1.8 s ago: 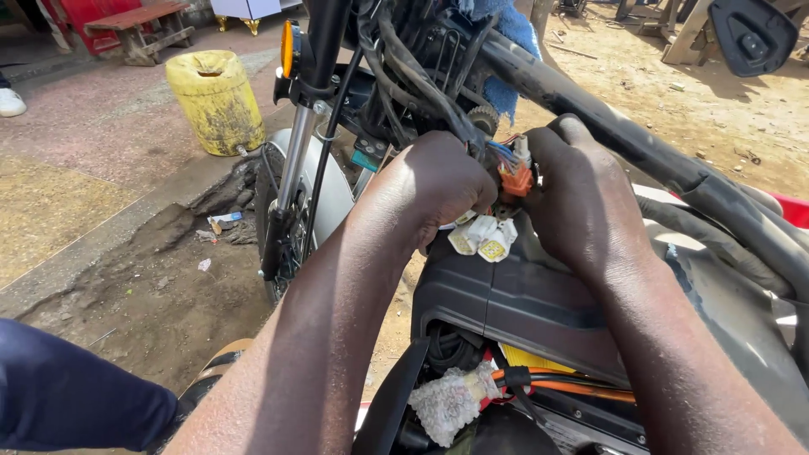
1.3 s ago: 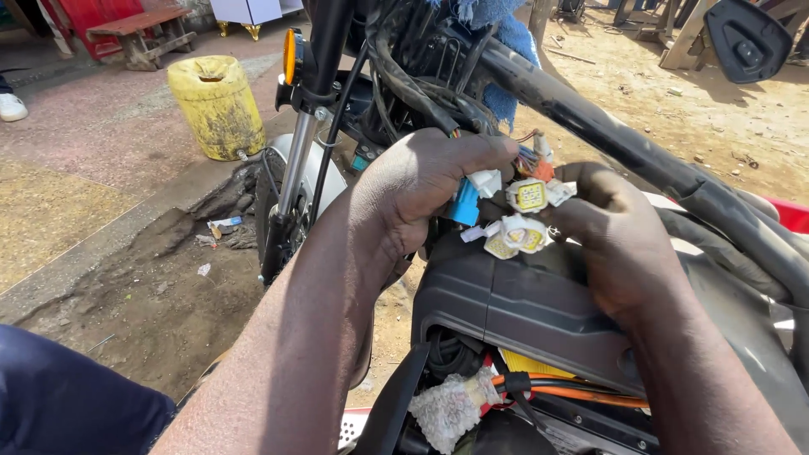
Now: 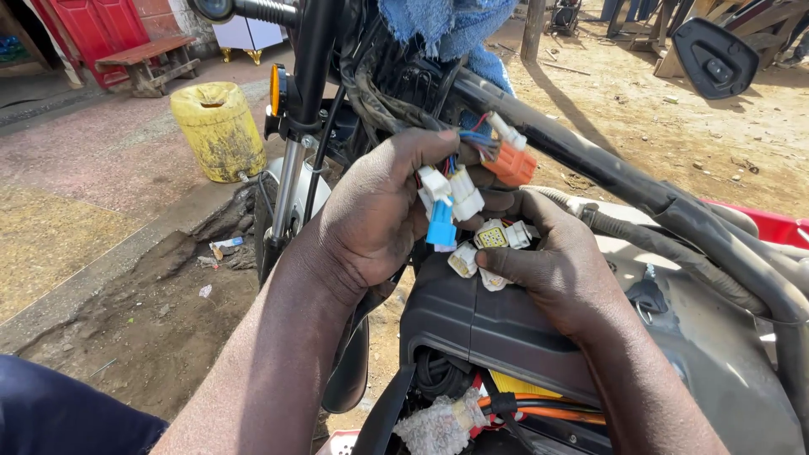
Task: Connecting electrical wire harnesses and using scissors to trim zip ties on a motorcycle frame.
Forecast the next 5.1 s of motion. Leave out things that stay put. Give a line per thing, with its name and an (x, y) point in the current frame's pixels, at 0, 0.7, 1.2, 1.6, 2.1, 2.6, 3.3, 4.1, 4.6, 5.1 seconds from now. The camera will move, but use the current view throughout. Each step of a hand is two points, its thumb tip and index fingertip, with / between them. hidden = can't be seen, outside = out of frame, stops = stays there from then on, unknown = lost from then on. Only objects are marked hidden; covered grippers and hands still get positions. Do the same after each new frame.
wire harness with blue and white plugs: (446, 200) (440, 207) (437, 201) (432, 194) (446, 203) (447, 208) (441, 210) (447, 214) (449, 218) (447, 208)
wire harness with white and yellow sockets: (493, 248) (524, 232) (518, 229) (524, 196) (517, 207) (515, 200) (536, 185) (534, 178) (535, 181) (536, 190)
left hand: (449, 138)/(483, 157) (451, 162)/(450, 172) (458, 161)/(463, 167) (442, 152)/(467, 154) (447, 175)/(431, 177) (450, 176)/(453, 184) (452, 187)/(495, 189) (461, 183)/(491, 188) (464, 191)/(470, 197) (442, 172)/(484, 170)
right hand: (474, 257)/(474, 212) (574, 176)/(520, 181) (565, 226)/(534, 174) (548, 206)/(553, 180) (563, 198)/(540, 174) (528, 244)/(537, 183) (552, 243)/(554, 191) (539, 201)/(542, 175) (548, 208)/(547, 184) (517, 238)/(525, 184)

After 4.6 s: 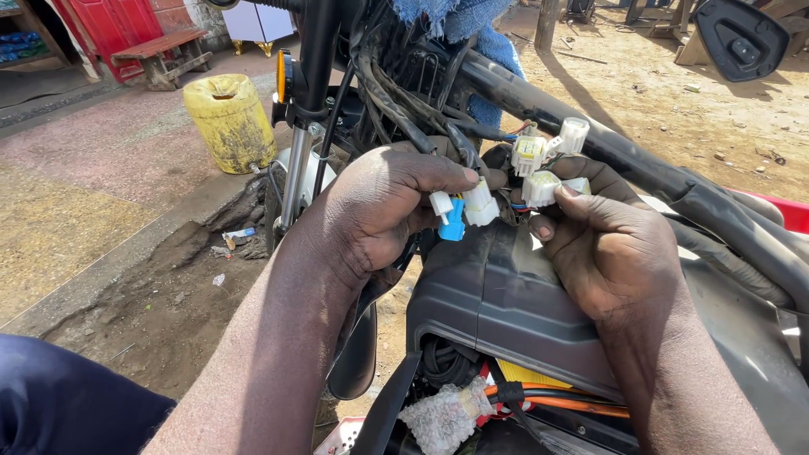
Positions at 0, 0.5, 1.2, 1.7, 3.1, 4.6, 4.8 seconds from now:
wire harness with white and yellow sockets: (546, 167) (547, 175) (535, 179) (534, 183) (526, 186) (538, 173) (528, 175)
left hand: (472, 177)/(479, 183) (449, 156)/(493, 155) (488, 191)/(503, 176) (481, 203)/(497, 178) (500, 181)/(492, 177) (469, 164)/(485, 176) (464, 170)/(478, 176)
right hand: (559, 194)/(559, 170) (526, 225)/(536, 170) (497, 225)/(510, 178) (488, 221)/(505, 193) (486, 226)/(513, 207) (503, 206)/(529, 186) (499, 207)/(510, 191)

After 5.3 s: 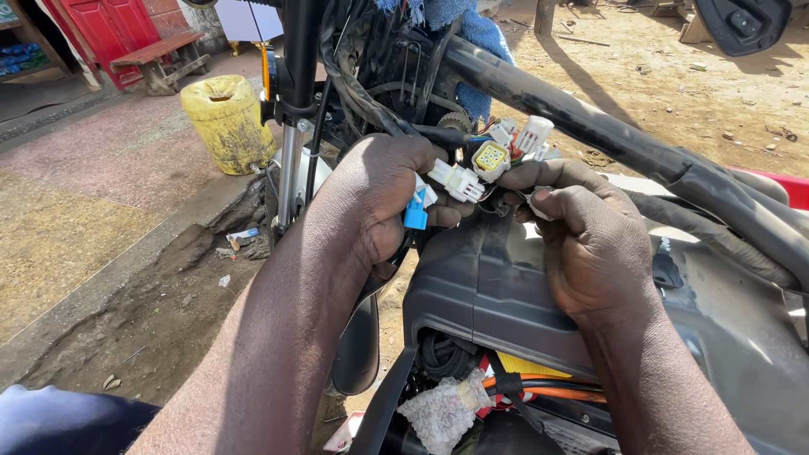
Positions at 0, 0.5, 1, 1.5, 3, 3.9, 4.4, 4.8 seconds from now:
wire harness with blue and white plugs: (425, 192) (421, 198) (422, 202) (418, 201) (434, 209) (435, 218) (441, 183) (412, 205)
wire harness with white and yellow sockets: (512, 162) (529, 160) (529, 169) (536, 171) (538, 181) (518, 189) (526, 178) (547, 172)
left hand: (446, 160)/(466, 164) (435, 183)/(440, 174) (443, 188)/(459, 165) (439, 185)/(450, 165) (463, 180)/(435, 187) (469, 192)/(439, 185) (446, 132)/(462, 140) (432, 179)/(497, 143)
right hand: (537, 207)/(512, 178) (516, 234)/(502, 141) (494, 219)/(503, 166) (512, 235)/(510, 152) (460, 203)/(500, 204) (475, 200)/(499, 247) (571, 200)/(521, 164) (510, 203)/(558, 167)

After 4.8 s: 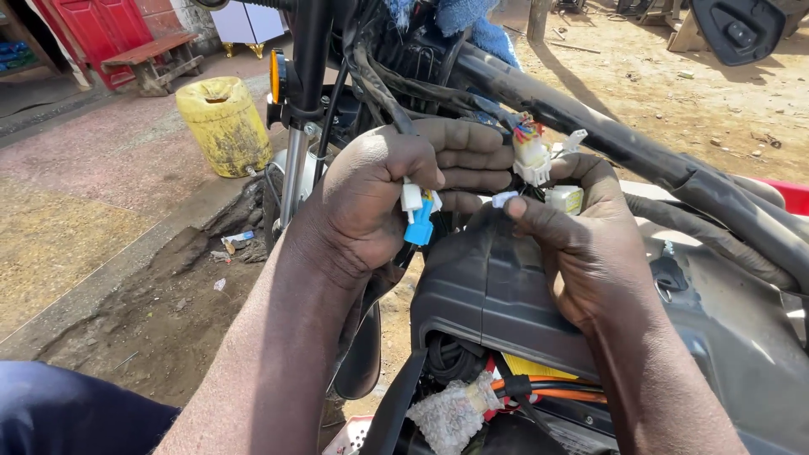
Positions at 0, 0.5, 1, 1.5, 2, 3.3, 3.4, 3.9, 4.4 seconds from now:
wire harness with blue and white plugs: (420, 209) (427, 209) (442, 216) (465, 202) (471, 193) (475, 177) (474, 179) (476, 199) (477, 208)
wire harness with white and yellow sockets: (550, 177) (534, 169) (527, 181) (513, 194) (517, 179) (525, 166) (523, 169) (530, 186) (526, 192)
left hand: (441, 183)/(503, 148) (438, 179)/(482, 132) (472, 194)/(478, 172) (450, 209)/(481, 186) (482, 179)/(478, 179) (478, 164)/(489, 151) (480, 169)/(485, 157) (479, 172)/(479, 184) (485, 197)/(468, 200)
right hand: (514, 207)/(560, 172) (541, 176)/(551, 176) (562, 209)/(518, 176) (515, 260)/(480, 207) (500, 220)/(501, 179) (510, 193)/(522, 194) (511, 195)/(511, 211) (462, 189)/(480, 223) (456, 212)/(499, 245)

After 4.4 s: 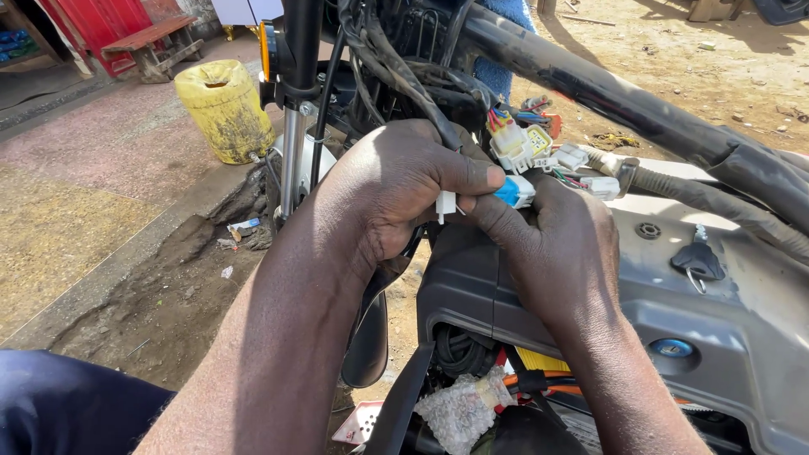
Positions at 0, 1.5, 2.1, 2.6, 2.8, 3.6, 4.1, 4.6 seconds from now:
wire harness with blue and white plugs: (490, 190) (504, 153) (512, 144) (494, 151) (486, 161) (472, 182) (497, 146) (508, 134)
wire harness with white and yellow sockets: (546, 171) (567, 139) (572, 143) (561, 149) (565, 152) (563, 173) (545, 168) (555, 179)
left hand: (499, 177)/(480, 181) (491, 148)/(493, 173) (492, 148)/(500, 149) (481, 159)/(479, 142) (460, 169)/(477, 138) (450, 181)/(490, 136) (488, 135)/(486, 134) (500, 151)/(493, 182)
right hand: (468, 195)/(514, 230) (547, 158)/(537, 144) (519, 190)/(513, 154) (503, 200)/(501, 218) (504, 233)/(491, 220) (586, 195)/(586, 211) (510, 221)/(533, 234) (560, 172)/(545, 163)

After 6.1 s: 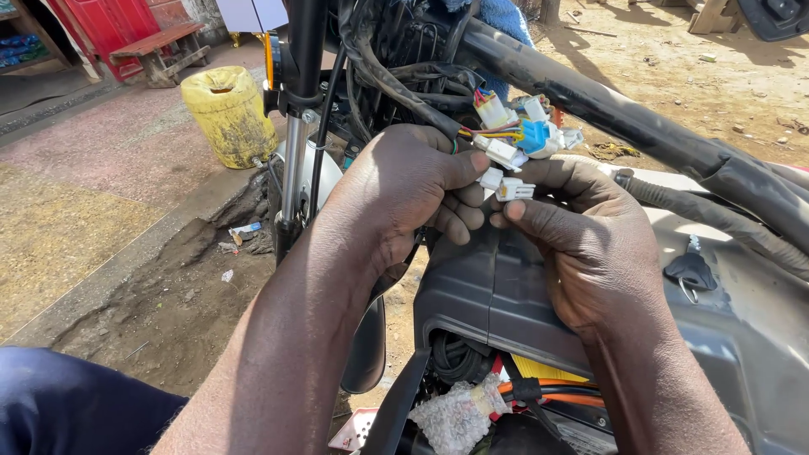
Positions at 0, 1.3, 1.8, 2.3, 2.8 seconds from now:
wire harness with white and yellow sockets: (531, 174) (530, 167) (529, 166) (536, 162) (547, 149)
left hand: (486, 158)/(484, 176) (487, 177)/(488, 199) (492, 195)/(482, 201) (472, 199)/(470, 190) (496, 148)/(462, 194)
right hand: (509, 208)/(531, 172) (471, 192)/(517, 195) (478, 204)/(518, 204) (457, 216)/(503, 212) (524, 168)/(518, 175)

